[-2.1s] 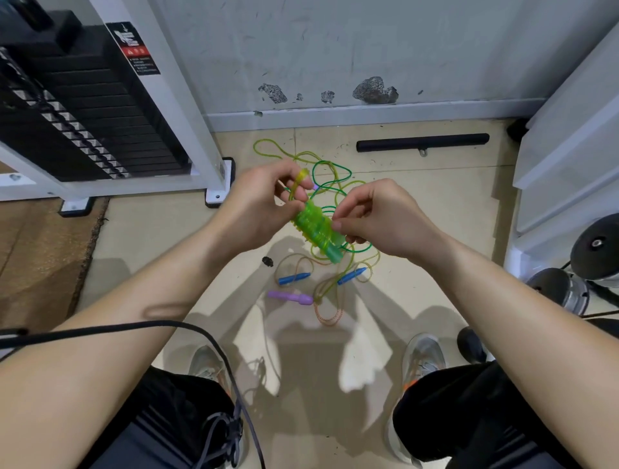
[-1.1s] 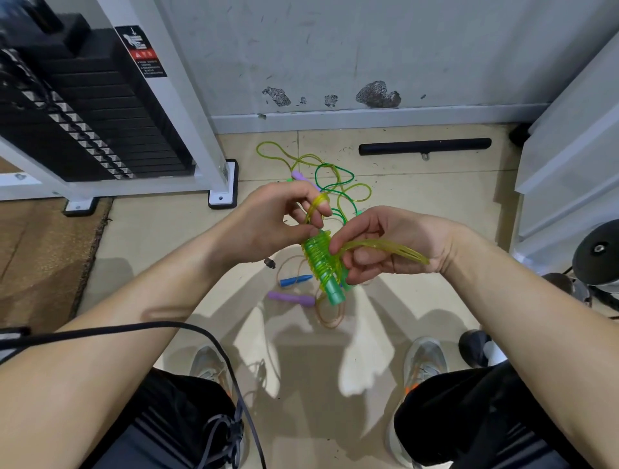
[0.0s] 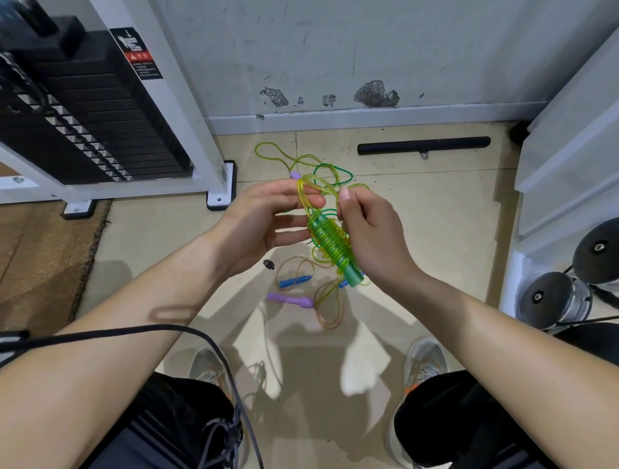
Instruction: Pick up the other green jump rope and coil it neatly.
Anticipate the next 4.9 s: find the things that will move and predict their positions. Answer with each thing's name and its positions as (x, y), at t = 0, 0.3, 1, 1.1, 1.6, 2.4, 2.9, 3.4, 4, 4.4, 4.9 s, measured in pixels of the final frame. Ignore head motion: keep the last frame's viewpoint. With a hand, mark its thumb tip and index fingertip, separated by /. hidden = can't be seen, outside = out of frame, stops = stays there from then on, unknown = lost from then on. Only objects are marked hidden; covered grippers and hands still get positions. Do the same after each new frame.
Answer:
green jump rope with yellow-green cord: (332, 244) (331, 242) (337, 248) (337, 249) (340, 248) (334, 248) (325, 244) (324, 239) (319, 252) (325, 257) (324, 270)
left hand: (305, 203)/(323, 197) (307, 200)/(314, 194) (309, 208)/(316, 205) (307, 208)/(315, 204) (305, 208)/(313, 204) (298, 208)/(303, 202) (295, 195)/(296, 191) (284, 179)/(285, 177) (289, 182)/(299, 201) (281, 187)/(298, 219) (295, 189)/(311, 230)
right hand: (344, 189)/(343, 222) (348, 185)/(355, 221) (338, 195)/(352, 226) (335, 196)/(352, 225) (333, 197)/(351, 227) (328, 199)/(349, 229) (313, 196)/(333, 225) (320, 193)/(323, 206) (313, 218)/(297, 191) (304, 225)/(308, 224) (309, 234)/(318, 245)

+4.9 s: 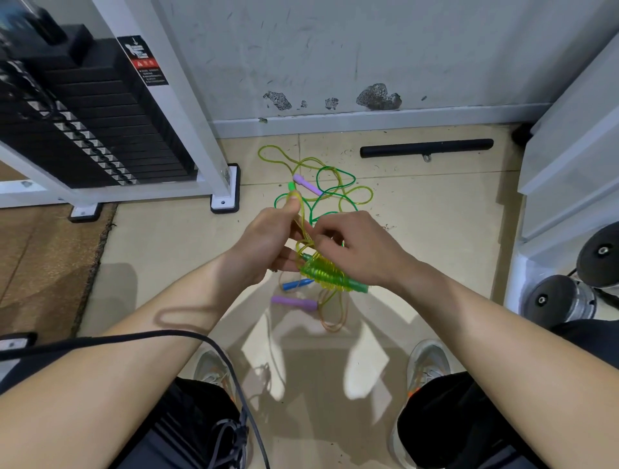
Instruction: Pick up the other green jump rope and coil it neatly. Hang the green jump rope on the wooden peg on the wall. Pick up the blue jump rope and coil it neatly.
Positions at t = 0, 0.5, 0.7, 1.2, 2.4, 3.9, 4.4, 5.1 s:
green jump rope with yellow-green cord: (327, 274) (320, 245) (308, 219) (310, 202) hidden hidden hidden hidden
left hand: (298, 193)/(314, 234) (293, 197)/(298, 220) (292, 200)/(280, 224) (297, 147)/(304, 166) unknown
right hand: (312, 238)/(322, 250) (321, 201)/(321, 214) (327, 201)/(327, 210) (333, 161)/(330, 166) unknown

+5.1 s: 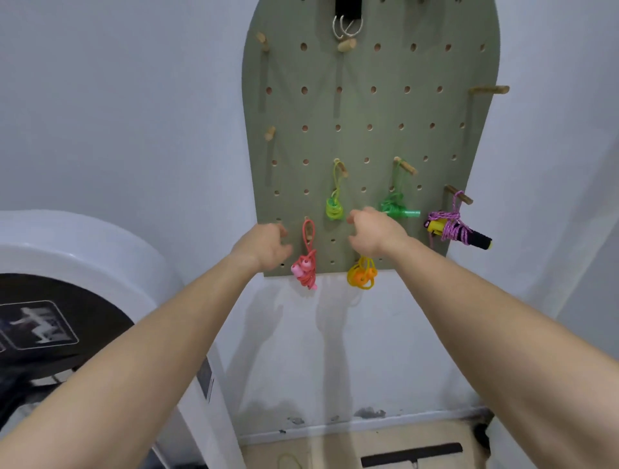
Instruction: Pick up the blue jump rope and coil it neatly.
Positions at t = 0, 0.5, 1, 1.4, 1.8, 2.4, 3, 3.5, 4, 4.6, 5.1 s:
left hand: (285, 245)/(282, 235) (293, 321)/(283, 301) (314, 464)/(305, 444) outside outside outside outside outside outside outside outside
right hand: (352, 236)/(353, 223) (349, 311)/(354, 291) (353, 462)/(352, 441) outside outside outside outside outside outside outside outside

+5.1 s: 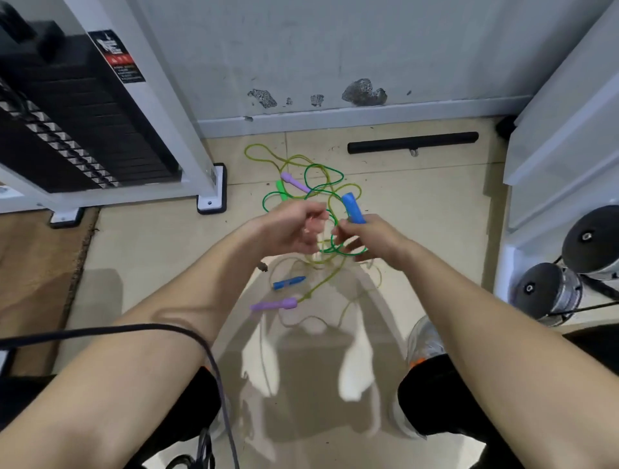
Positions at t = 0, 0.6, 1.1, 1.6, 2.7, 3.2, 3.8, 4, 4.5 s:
jump rope with blue handles: (353, 212) (374, 162) (430, 106) (375, 200) (409, 104) (437, 128) (345, 159) (347, 126) (373, 19)
left hand: (325, 210)/(324, 217) (333, 215)/(338, 240) (298, 252)/(284, 265) (339, 168)/(340, 181) (378, 264)/(370, 243) (283, 223)/(274, 245) (269, 98)/(281, 124) (236, 113)/(243, 146) (317, 189)/(350, 253)
right hand: (339, 223)/(338, 238) (343, 163)/(343, 181) (406, 114)/(400, 135) (349, 211)/(347, 217) (375, 109)/(369, 123) (408, 142)/(403, 151) (317, 170)/(306, 184) (312, 138)/(318, 158) (327, 32)/(330, 52)

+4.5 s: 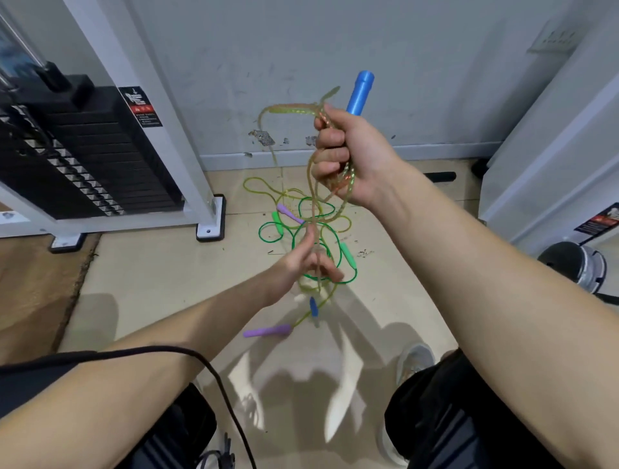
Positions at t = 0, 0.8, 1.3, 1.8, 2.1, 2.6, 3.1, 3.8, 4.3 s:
jump rope with blue handles: (357, 101) (483, 163) (375, 199) (283, 239) (288, 247) (277, 247) (269, 259) (264, 266) (294, 287)
left hand: (312, 225)/(340, 280) (220, 265)/(208, 283) (278, 248)/(279, 230) (290, 193)/(305, 224) (308, 225)/(312, 224) (300, 239)/(307, 219) (291, 252)/(300, 246) (292, 232)/(291, 247) (304, 237)/(322, 253)
right hand: (322, 108)/(324, 125) (450, 169)/(448, 177) (377, 209)/(390, 213) (316, 245)/(314, 243) (301, 247)/(298, 237) (314, 246)/(301, 234) (305, 222)/(312, 241) (318, 218)/(325, 232) (314, 229)/(319, 225)

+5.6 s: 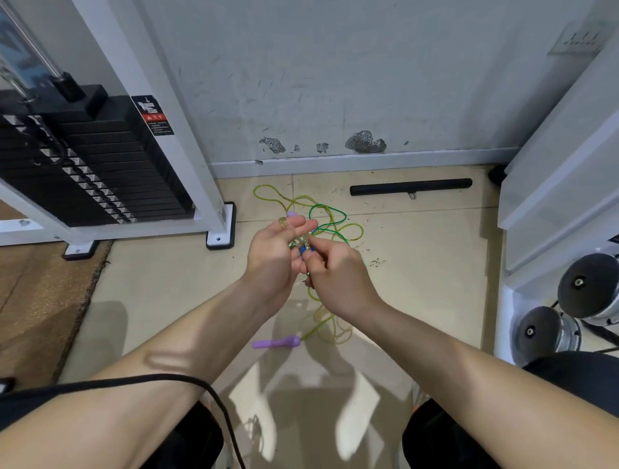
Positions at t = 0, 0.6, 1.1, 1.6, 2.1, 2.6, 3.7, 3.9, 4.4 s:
jump rope with blue handles: (304, 249) (334, 240) (314, 207) (306, 278) (307, 278) (323, 232) (308, 264) (322, 229) (319, 215)
left hand: (294, 229)/(305, 225) (282, 223)/(288, 213) (280, 211)/(276, 196) (291, 244)/(293, 225) (295, 242)/(303, 226) (284, 224)/(282, 210) (286, 233)/(294, 220) (288, 221)/(292, 206) (285, 214)/(278, 203)
right hand: (311, 252)/(304, 266) (298, 257)/(294, 239) (297, 255)/(299, 253) (317, 250)/(316, 262) (316, 245)/(317, 259) (306, 252)/(297, 249) (314, 240)/(314, 237) (310, 240)/(308, 249) (305, 255)/(292, 257)

